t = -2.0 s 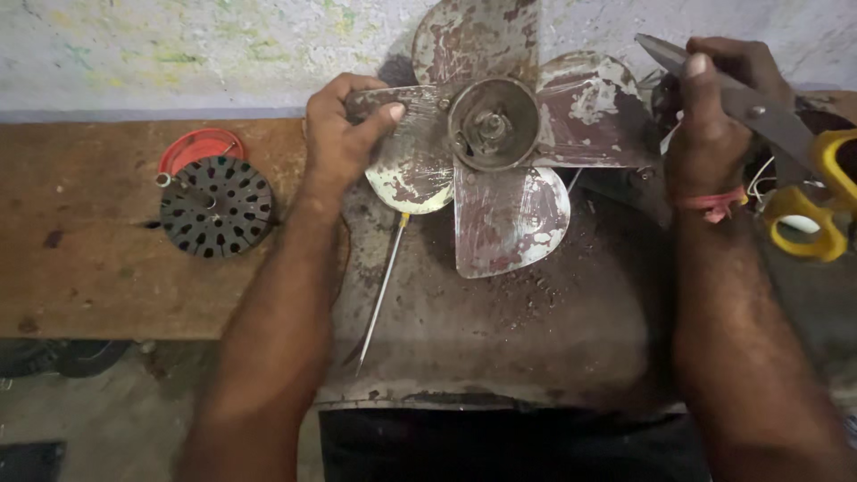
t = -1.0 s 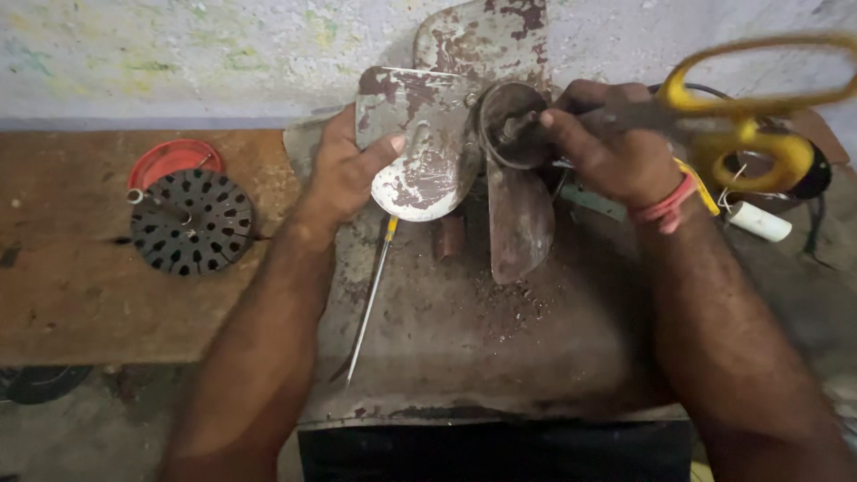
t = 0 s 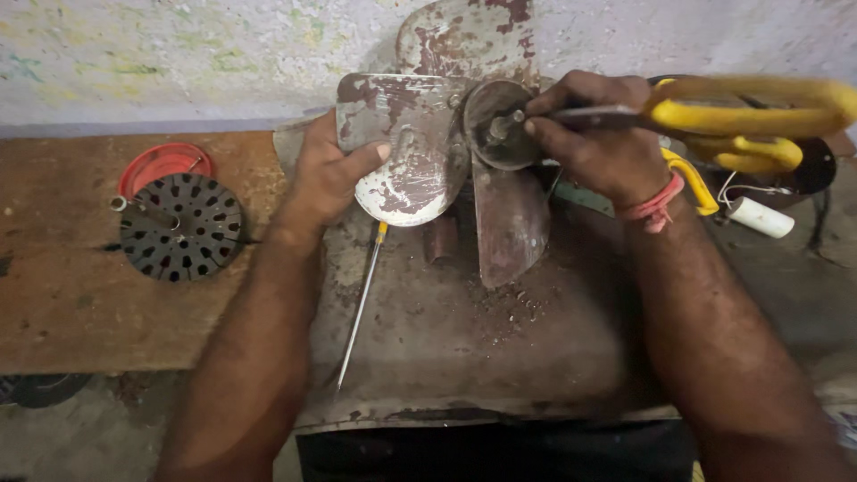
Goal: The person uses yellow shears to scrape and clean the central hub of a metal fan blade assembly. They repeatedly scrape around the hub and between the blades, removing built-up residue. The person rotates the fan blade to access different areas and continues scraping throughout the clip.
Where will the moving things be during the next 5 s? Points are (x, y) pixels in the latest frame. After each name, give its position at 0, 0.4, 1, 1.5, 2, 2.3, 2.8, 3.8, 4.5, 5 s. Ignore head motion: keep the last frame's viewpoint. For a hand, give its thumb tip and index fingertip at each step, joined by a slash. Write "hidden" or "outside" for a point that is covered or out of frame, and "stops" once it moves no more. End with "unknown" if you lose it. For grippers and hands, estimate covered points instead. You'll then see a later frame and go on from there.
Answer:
large yellow-handled shears: (669, 123) (651, 124) (660, 92) (647, 140) (684, 137) (607, 186) (596, 175) (621, 149) (604, 163) (604, 168)
left hand: (383, 149)/(389, 113) (381, 153)/(389, 119) (380, 151)/(388, 117) (378, 152)/(381, 117) (372, 135)/(359, 92) (368, 122)/(365, 112) (373, 121)/(365, 102) (366, 125)/(361, 106) (374, 127)/(367, 113) (372, 129)/(364, 120)
right hand: (532, 126)/(536, 111) (521, 120)/(534, 103) (537, 127)/(538, 112) (516, 132)/(527, 116) (551, 126)/(549, 127) (513, 155)/(521, 151) (511, 146)/(523, 145) (501, 147)/(509, 150) (505, 136)/(516, 144) (501, 143)/(519, 142)

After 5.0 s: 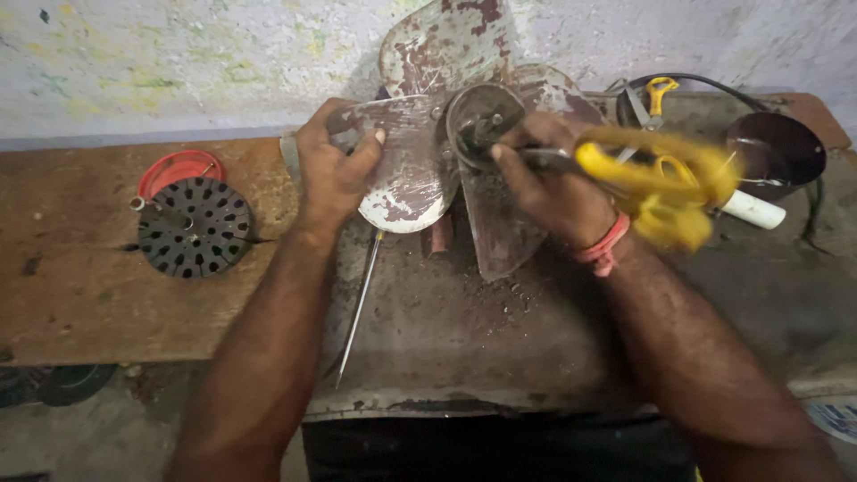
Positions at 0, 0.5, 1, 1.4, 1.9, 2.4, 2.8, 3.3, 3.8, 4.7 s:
metal fan blade assembly: (485, 127) (482, 133) (486, 132) (486, 132) (483, 133) (484, 131) (486, 135) (485, 146) (485, 146) (473, 144)
large yellow-handled shears: (600, 167) (620, 142) (604, 162) (608, 158) (590, 158) (605, 143) (608, 148) (714, 130) (651, 141) (308, 103)
left hand: (375, 134)/(368, 126) (375, 137)/(370, 127) (379, 140)/(372, 133) (378, 140)/(369, 130) (378, 140)/(373, 131) (380, 141)/(374, 128) (378, 144)/(369, 120) (333, 119)/(326, 101) (538, 238)/(524, 183) (428, 130)/(424, 113)
right hand: (498, 145)/(516, 144) (505, 145)/(514, 143) (509, 139)/(520, 145) (511, 139)/(523, 142) (511, 140)/(523, 141) (500, 146)/(513, 146) (499, 154)/(507, 154) (664, 90)/(612, 115) (546, 195)/(545, 188) (557, 117)/(575, 107)

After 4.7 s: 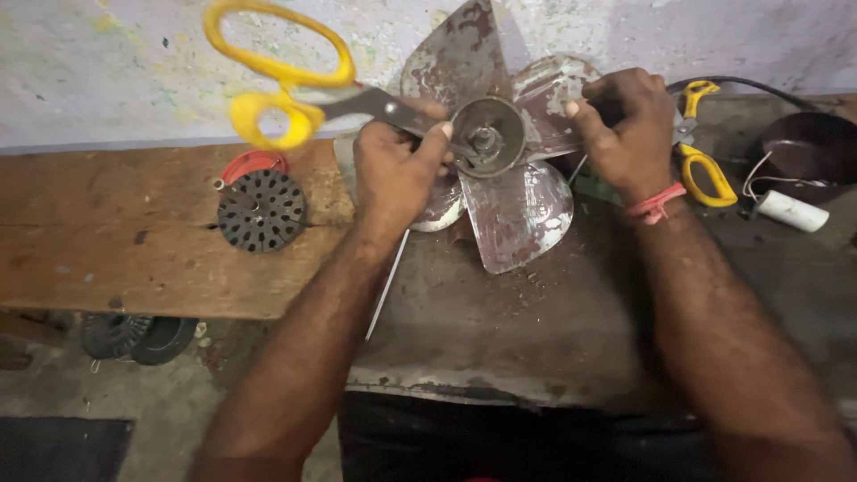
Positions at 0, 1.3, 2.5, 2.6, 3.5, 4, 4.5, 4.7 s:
metal fan blade assembly: (486, 138) (464, 127) (465, 127) (467, 131) (467, 132) (463, 126) (469, 128) (472, 134)
large yellow-handled shears: (341, 104) (416, 155) (384, 148) (374, 136) (377, 141) (415, 177) (426, 189) (371, 118)
left hand: (443, 125)/(441, 111) (451, 125)/(442, 132) (456, 145)/(439, 137) (454, 144)/(439, 139) (451, 133)/(433, 133) (455, 146)/(437, 145) (455, 148)/(432, 146) (453, 135)/(433, 144)
right hand: (575, 113)/(594, 102) (549, 123)/(574, 103) (557, 123)/(572, 104) (558, 124)/(574, 97) (558, 128)/(569, 108) stops

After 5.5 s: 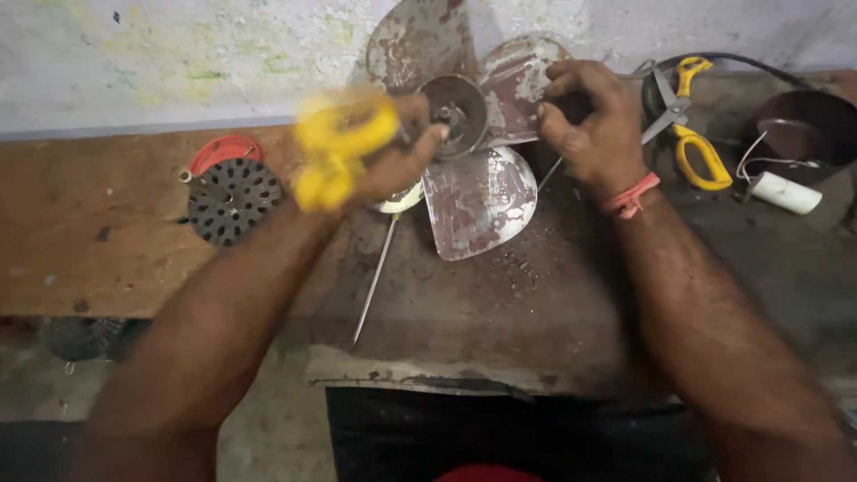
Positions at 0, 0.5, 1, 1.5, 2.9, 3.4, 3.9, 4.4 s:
metal fan blade assembly: (450, 118) (456, 118) (458, 119) (479, 118) (494, 121) (495, 117) (502, 121) (503, 121)
large yellow-handled shears: (367, 142) (359, 101) (332, 99) (358, 112) (468, 206) (458, 159) (402, 128) (391, 120)
left hand: (443, 130)/(427, 127) (439, 122)/(423, 135) (433, 114)/(417, 133) (449, 115)/(434, 135) (502, 145)/(481, 147) (495, 140)/(484, 135) (500, 130)/(489, 136) (480, 114)/(463, 122)
right hand: (551, 116)/(562, 94) (550, 114)/(563, 98) (549, 113)/(563, 93) (582, 78)/(591, 67) (637, 79)/(629, 82) (583, 98)/(578, 67) (599, 98)/(582, 96) (599, 99)/(581, 96)

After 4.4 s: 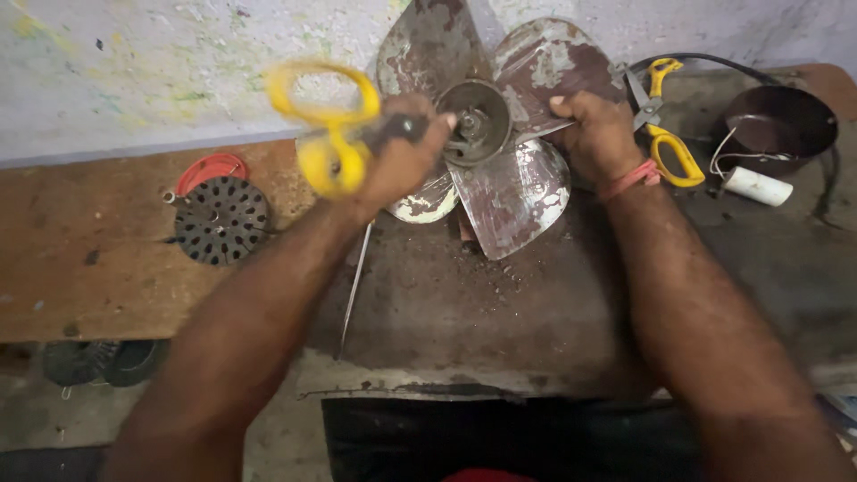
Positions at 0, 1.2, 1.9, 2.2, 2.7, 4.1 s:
metal fan blade assembly: (473, 123) (461, 113) (466, 124) (460, 117) (460, 118) (453, 141)
large yellow-handled shears: (362, 129) (462, 216) (341, 145) (447, 206) (423, 186) (470, 80)
left hand: (448, 118)/(433, 126) (470, 155)/(464, 151) (440, 122)/(426, 140) (469, 149)/(455, 153) (461, 141)/(447, 146) (567, 100)/(553, 93)
right hand: (562, 97)/(545, 95) (556, 95)/(548, 94) (539, 125)/(539, 108) (550, 93)/(546, 102) (539, 117)/(541, 106) (503, 150)/(502, 99)

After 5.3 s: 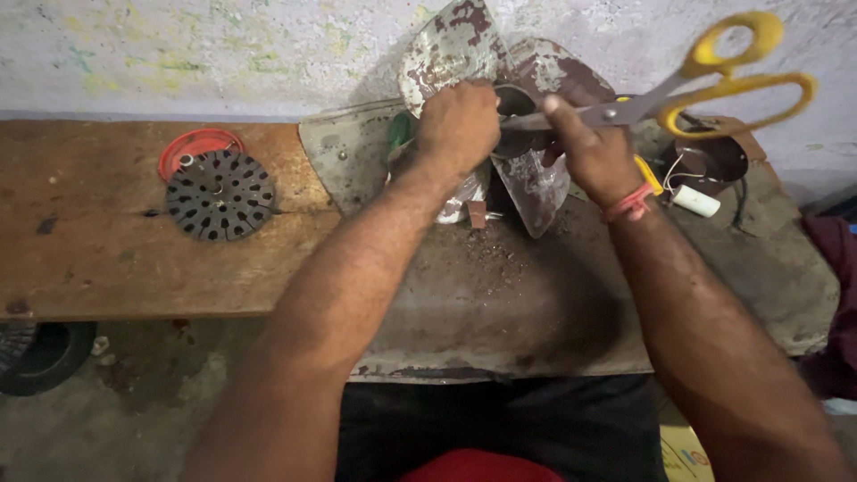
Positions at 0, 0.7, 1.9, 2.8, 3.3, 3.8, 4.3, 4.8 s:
large yellow-handled shears: (653, 104) (560, 189) (588, 146) (598, 156) (614, 139) (597, 171) (594, 149) (628, 102)
right hand: (550, 98)/(562, 84) (525, 169)/(525, 141) (526, 142)/(535, 135) (530, 148)/(531, 142) (528, 148)/(531, 145) (528, 141)/(533, 138) (533, 150)/(534, 138) (545, 134)/(546, 139)

